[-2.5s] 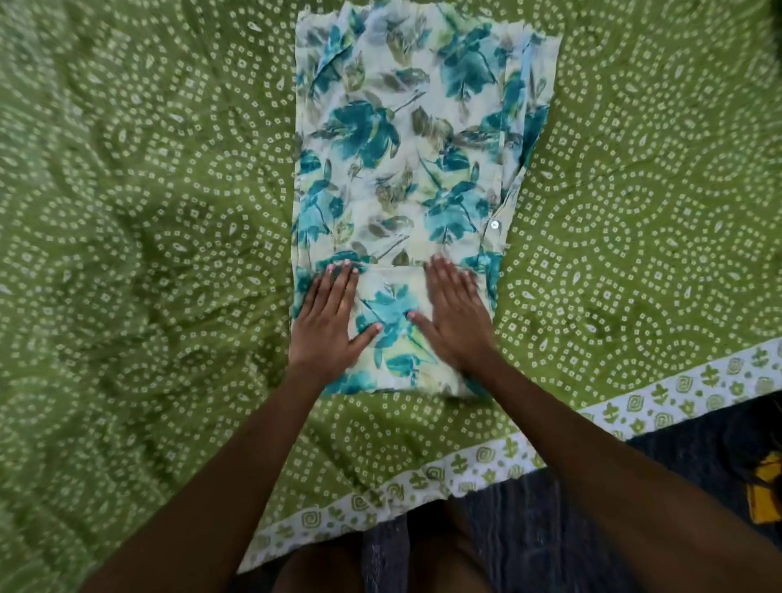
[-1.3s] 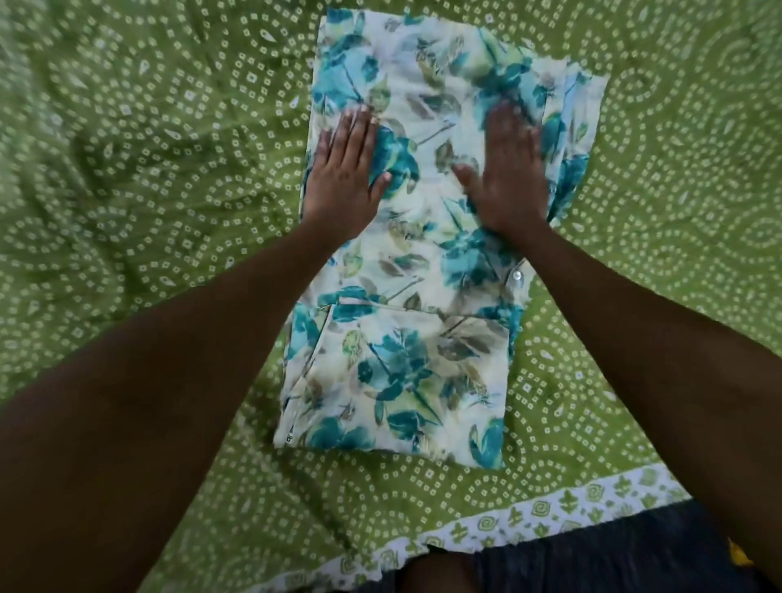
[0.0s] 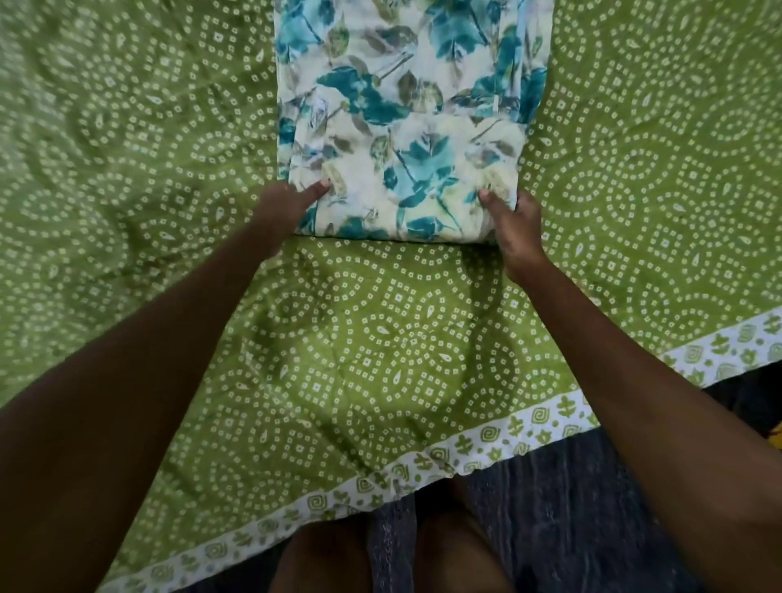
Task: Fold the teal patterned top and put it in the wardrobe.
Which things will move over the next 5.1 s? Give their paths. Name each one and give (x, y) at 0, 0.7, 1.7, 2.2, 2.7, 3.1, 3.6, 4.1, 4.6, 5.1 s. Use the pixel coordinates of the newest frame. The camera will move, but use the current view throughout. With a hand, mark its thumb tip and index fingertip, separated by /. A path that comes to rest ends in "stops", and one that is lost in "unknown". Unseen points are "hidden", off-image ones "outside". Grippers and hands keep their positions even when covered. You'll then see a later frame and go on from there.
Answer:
white top with teal floral print: (409, 122) (395, 191) (394, 186) (398, 189) (401, 192) (408, 198) (413, 202) (460, 239) hidden hidden
left hand: (331, 178)/(317, 196) (313, 268)/(302, 273) (354, 262)/(367, 229) (299, 251)/(335, 213) (270, 181)/(295, 200) (313, 196)/(306, 219) (356, 161)/(309, 172) (351, 158)/(347, 157) unknown
right hand: (480, 192)/(483, 183) (480, 247)/(481, 260) (432, 267)/(431, 222) (487, 272)/(446, 237) (481, 197)/(479, 194) (505, 199)/(508, 210) (486, 189)/(490, 211) (554, 252)/(546, 243) unknown

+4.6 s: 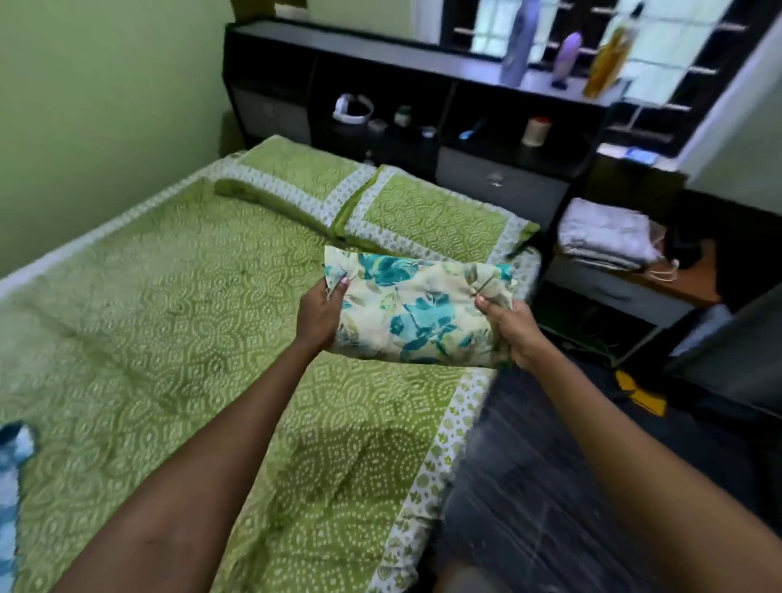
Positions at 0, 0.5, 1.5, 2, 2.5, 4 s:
white top with teal floral print: (419, 308) (649, 259) outside outside outside outside
left hand: (346, 281)/(347, 281) (565, 204)/(551, 219) outside outside outside unknown
right hand: (477, 303)/(476, 296) (723, 271)/(726, 262) outside outside outside unknown

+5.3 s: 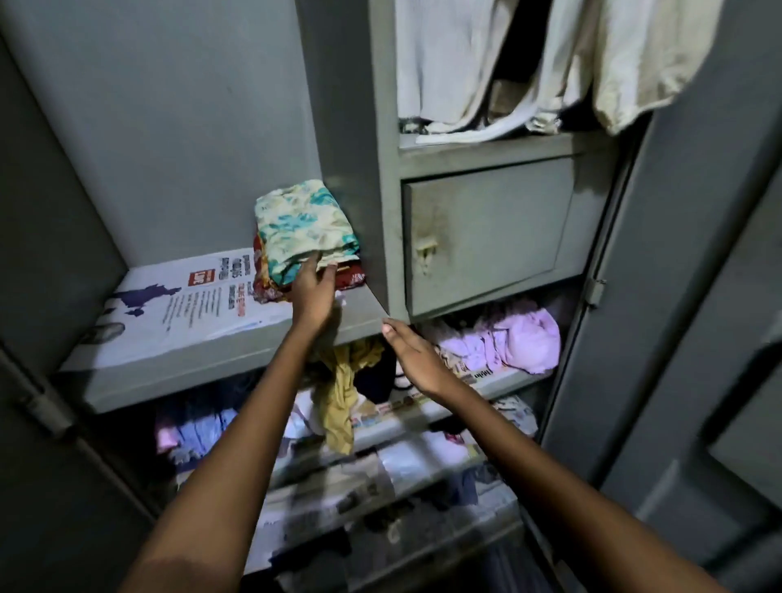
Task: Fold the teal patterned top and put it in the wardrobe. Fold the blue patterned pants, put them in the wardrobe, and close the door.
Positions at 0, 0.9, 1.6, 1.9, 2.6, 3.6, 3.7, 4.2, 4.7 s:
left hand: (329, 261)/(317, 251) outside outside outside unknown
right hand: (378, 324)/(374, 317) outside unknown

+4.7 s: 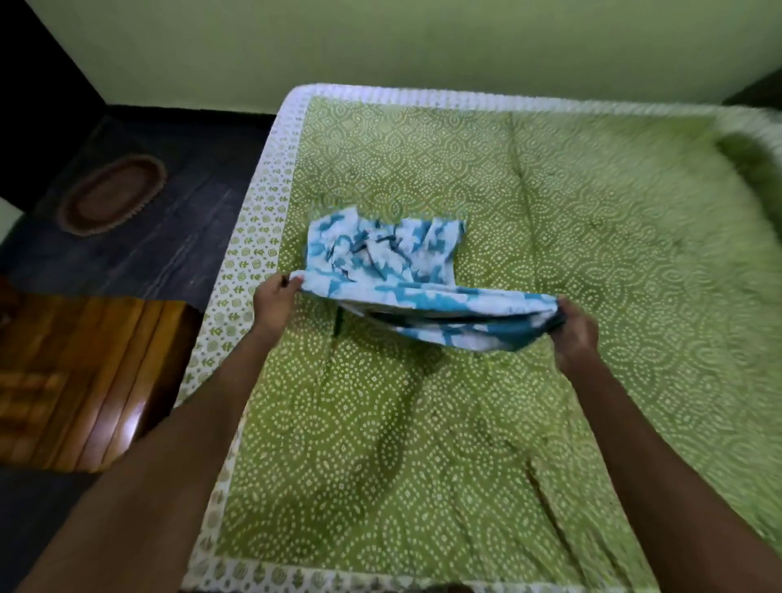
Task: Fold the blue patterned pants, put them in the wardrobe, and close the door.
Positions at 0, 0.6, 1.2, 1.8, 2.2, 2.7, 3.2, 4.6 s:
blue garment with white flowers: (409, 287) (420, 266) (444, 266) (426, 294) (434, 330) (450, 300) (474, 206) outside
left hand: (301, 276)/(299, 291) (255, 51)/(255, 60) (282, 130)/(299, 87) (273, 5)/(286, 21) (677, 4)/(624, 14) outside outside outside
right hand: (555, 304)/(549, 302) (727, 157)/(714, 166) (754, 134)/(741, 101) (660, 169)/(620, 181) (571, 33)/(564, 19) (625, 127)/(569, 102) outside outside

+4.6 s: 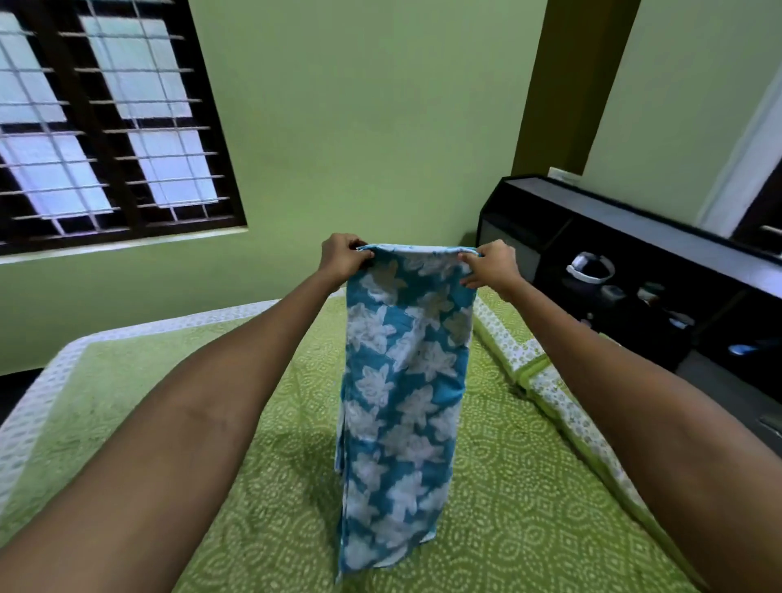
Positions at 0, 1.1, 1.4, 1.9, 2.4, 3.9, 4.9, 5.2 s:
blue garment with white flowers: (403, 403) (441, 516) (432, 576) (434, 580) (438, 542) (426, 534) (408, 553) (407, 562)
left hand: (369, 254)/(363, 251) outside outside outside/(396, 586) (438, 501)/(439, 507) (371, 489)/(370, 491) (218, 575)/(237, 564) (258, 560)/(243, 557)
right hand: (460, 254)/(467, 273) outside outside outside (449, 468)/(463, 461) (426, 488)/(418, 486) (238, 581)/(237, 577) outside/(357, 592)

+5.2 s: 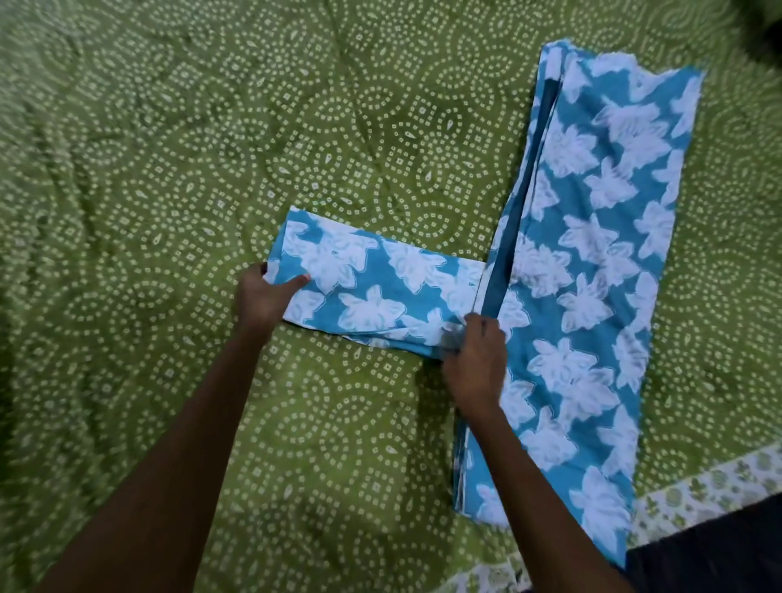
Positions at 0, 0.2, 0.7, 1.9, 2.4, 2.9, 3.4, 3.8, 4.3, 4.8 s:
blue garment with white flowers: (562, 300) (562, 298) (576, 300) (593, 293) (590, 296) (609, 261) (610, 252) (607, 250) (590, 244) (609, 189)
left hand: (308, 278)/(283, 271) (290, 260)/(279, 270) (355, 236)/(353, 237) (557, 318)/(551, 290) (526, 374)/(544, 367) (520, 302)/(534, 320) (502, 319)/(500, 342) (557, 313)/(541, 278) (473, 319)/(512, 293) (519, 226)/(512, 243)
right hand: (456, 347)/(464, 325) (455, 359)/(452, 359) (421, 375)/(450, 322) (569, 385)/(561, 360) (627, 496)/(594, 445) (652, 348)/(642, 359) (655, 368)/(647, 374) (612, 335)/(633, 310) (638, 380)/(623, 334) (671, 270)/(662, 278)

